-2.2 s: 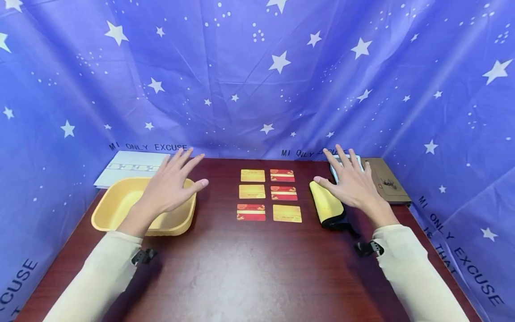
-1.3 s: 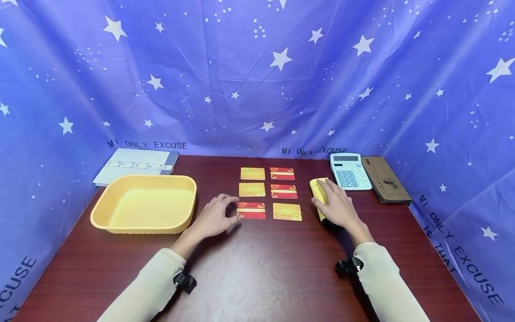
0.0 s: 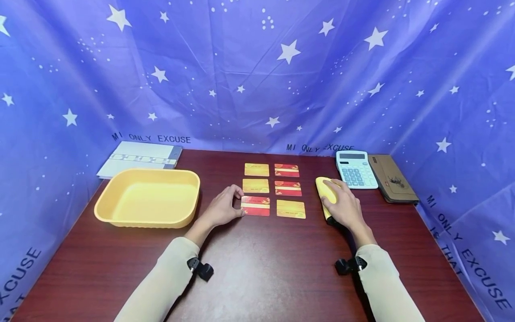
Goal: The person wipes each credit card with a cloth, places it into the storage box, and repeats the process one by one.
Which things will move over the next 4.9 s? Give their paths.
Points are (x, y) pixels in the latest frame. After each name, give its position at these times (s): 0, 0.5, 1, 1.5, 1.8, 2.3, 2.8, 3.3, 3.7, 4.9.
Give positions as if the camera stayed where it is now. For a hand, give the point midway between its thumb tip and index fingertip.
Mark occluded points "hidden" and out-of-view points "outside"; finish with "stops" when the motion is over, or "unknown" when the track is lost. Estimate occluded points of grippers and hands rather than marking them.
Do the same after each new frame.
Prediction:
yellow and black cloth: (330, 199) (323, 193) (302, 186) (280, 183) (266, 188) (268, 189) (281, 184) (285, 183) (290, 182) (299, 180)
red credit card: (255, 206) (254, 195) (259, 181) (257, 174) (256, 175) (253, 178) (260, 175) stops
left hand: (247, 206) (245, 194) (249, 179) (251, 172) (254, 173) (255, 174) (253, 174) (253, 173) stops
right hand: (328, 189) (322, 185) (301, 178) (279, 178) (265, 184) (266, 182) (278, 175) (282, 174) (287, 172) (297, 168)

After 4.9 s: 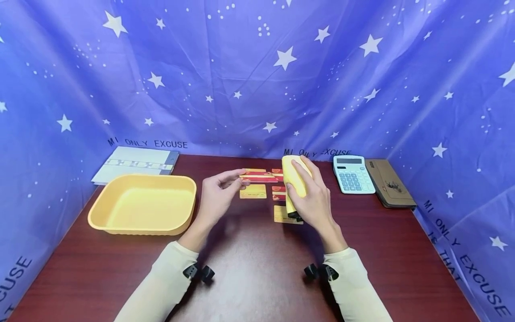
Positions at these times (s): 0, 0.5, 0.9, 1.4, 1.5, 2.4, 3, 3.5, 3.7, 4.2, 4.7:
yellow and black cloth: (296, 185) (295, 184) (294, 184) (290, 185) (288, 186) (274, 192) (272, 195) (280, 189) (283, 188) (294, 185) (301, 183)
red credit card: (258, 177) (258, 175) (257, 170) (259, 173) (260, 173) (259, 180) (255, 181) (261, 179) (263, 178) (262, 174) (227, 171)
left hand: (247, 175) (246, 175) (246, 169) (249, 169) (250, 169) (258, 174) (258, 175) (256, 175) (256, 173) (249, 168) (214, 165)
right hand: (294, 173) (293, 173) (293, 172) (288, 174) (286, 176) (271, 185) (268, 187) (277, 181) (280, 179) (291, 172) (301, 168)

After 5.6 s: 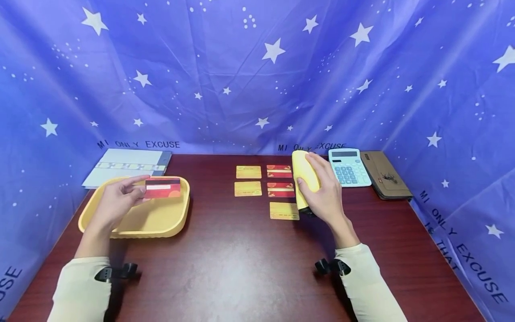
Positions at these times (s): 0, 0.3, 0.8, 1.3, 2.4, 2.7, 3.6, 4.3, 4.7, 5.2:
yellow and black cloth: (306, 181) (302, 184) (303, 183) (306, 181) (323, 176) (323, 176) (320, 177) (319, 177) (318, 177) (311, 178)
red credit card: (163, 188) (162, 196) (163, 202) (168, 208) stops
gold credit card: (284, 211) (284, 211) (284, 211) (284, 211) (284, 211) (284, 211) (284, 211) (286, 211) (285, 204) (267, 179)
left hand: (147, 183) (149, 188) (151, 194) (157, 192) (272, 208) (280, 208) (279, 211) (278, 210) (276, 202) (257, 180)
right hand: (307, 167) (303, 170) (303, 170) (307, 168) (326, 162) (325, 162) (322, 163) (320, 164) (320, 164) (313, 166)

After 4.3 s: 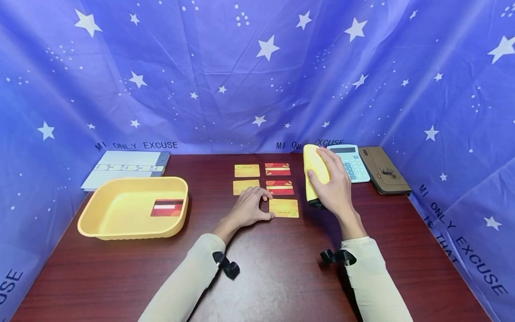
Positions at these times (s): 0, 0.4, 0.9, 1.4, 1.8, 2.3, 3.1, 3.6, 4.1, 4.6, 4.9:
yellow and black cloth: (316, 174) (316, 174) (308, 176) (297, 181) (290, 184) (280, 188) (269, 197) (270, 195) (284, 187) (290, 184) (291, 184)
gold credit card: (284, 208) (283, 202) (264, 177) (255, 175) (254, 174) (255, 177) (252, 182) (252, 182) (255, 174) (252, 171) (251, 171)
left hand: (277, 208) (274, 200) (255, 178) (245, 175) (243, 173) (248, 176) (256, 179) (254, 179) (243, 172) stops
right hand: (317, 161) (317, 161) (310, 163) (297, 168) (289, 172) (278, 179) (266, 187) (269, 185) (283, 175) (289, 172) (289, 172)

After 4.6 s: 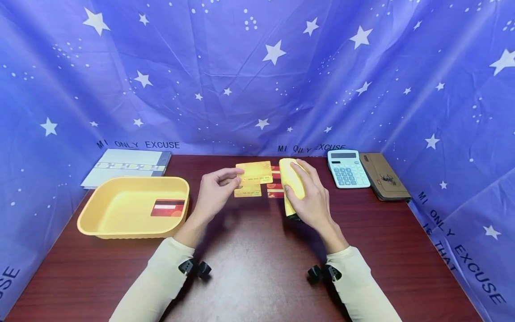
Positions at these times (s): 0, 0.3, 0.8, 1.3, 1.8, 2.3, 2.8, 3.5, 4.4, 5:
yellow and black cloth: (293, 187) (293, 187) (292, 188) (292, 188) (290, 189) (285, 191) (278, 195) (270, 201) (288, 190) (295, 187)
gold credit card: (255, 174) (254, 173) (258, 176) (255, 176) (255, 174) (257, 177) (256, 182) (254, 187) (264, 183) (227, 178)
left hand: (244, 176) (242, 174) (246, 175) (242, 175) (243, 170) (246, 174) (255, 180) (259, 183) (255, 181) (212, 173)
right hand: (292, 175) (292, 176) (290, 176) (291, 176) (290, 177) (284, 180) (275, 186) (268, 192) (287, 178) (294, 174)

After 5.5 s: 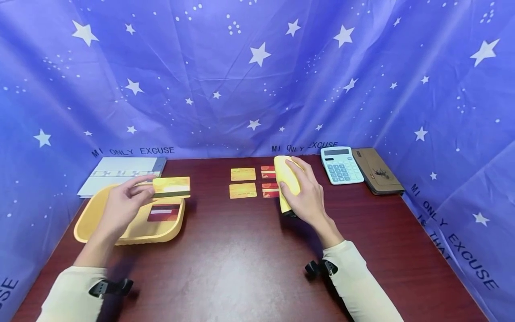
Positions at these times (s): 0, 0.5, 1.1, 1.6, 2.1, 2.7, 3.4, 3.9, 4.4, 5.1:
gold credit card: (171, 187) (162, 203) (160, 205) (165, 211) stops
gold credit card: (243, 191) (243, 191) (243, 191) (243, 191) (243, 191) (243, 191) (243, 191) (243, 190) (241, 188) (245, 176)
left hand: (158, 183) (148, 197) (146, 200) (147, 199) (197, 190) (241, 191) (239, 190) (237, 191) (236, 190) (238, 176)

